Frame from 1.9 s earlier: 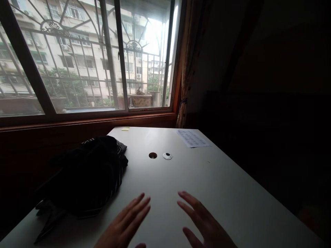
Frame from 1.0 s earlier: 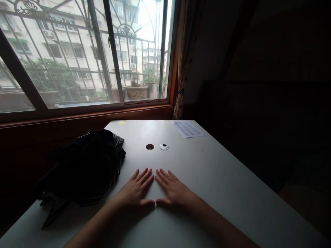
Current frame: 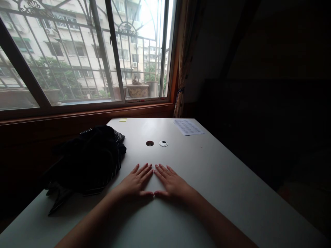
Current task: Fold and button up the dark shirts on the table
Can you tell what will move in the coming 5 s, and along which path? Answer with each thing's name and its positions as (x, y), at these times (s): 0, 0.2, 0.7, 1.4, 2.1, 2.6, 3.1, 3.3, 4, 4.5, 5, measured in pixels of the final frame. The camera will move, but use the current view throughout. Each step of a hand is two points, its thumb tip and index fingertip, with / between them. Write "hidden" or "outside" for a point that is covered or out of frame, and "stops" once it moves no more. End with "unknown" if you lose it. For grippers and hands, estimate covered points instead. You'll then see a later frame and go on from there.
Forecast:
black short-sleeved shirt with striped cuff: (90, 161) (90, 161) (90, 161) (90, 161) (90, 161) (90, 161) (95, 161) (96, 161) (153, 182) (160, 175) (157, 178)

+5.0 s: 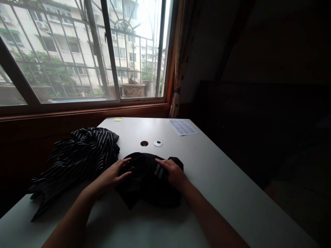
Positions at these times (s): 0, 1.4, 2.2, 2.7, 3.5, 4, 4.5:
black short-sleeved shirt with striped cuff: (150, 179) (157, 184) (163, 181) (162, 178) (167, 175) (164, 168) (186, 164)
left hand: (130, 173)/(133, 159) (132, 186)/(144, 169) (135, 183)/(140, 185) (135, 166)/(136, 168) (142, 190)/(147, 171) (127, 158)/(132, 156) (118, 83)/(123, 87)
right hand: (165, 172)/(158, 160) (172, 172)/(168, 157) (189, 157)/(186, 154) (193, 155)/(191, 151) (196, 155)/(194, 150) (201, 153)/(198, 148) (268, 101)/(251, 100)

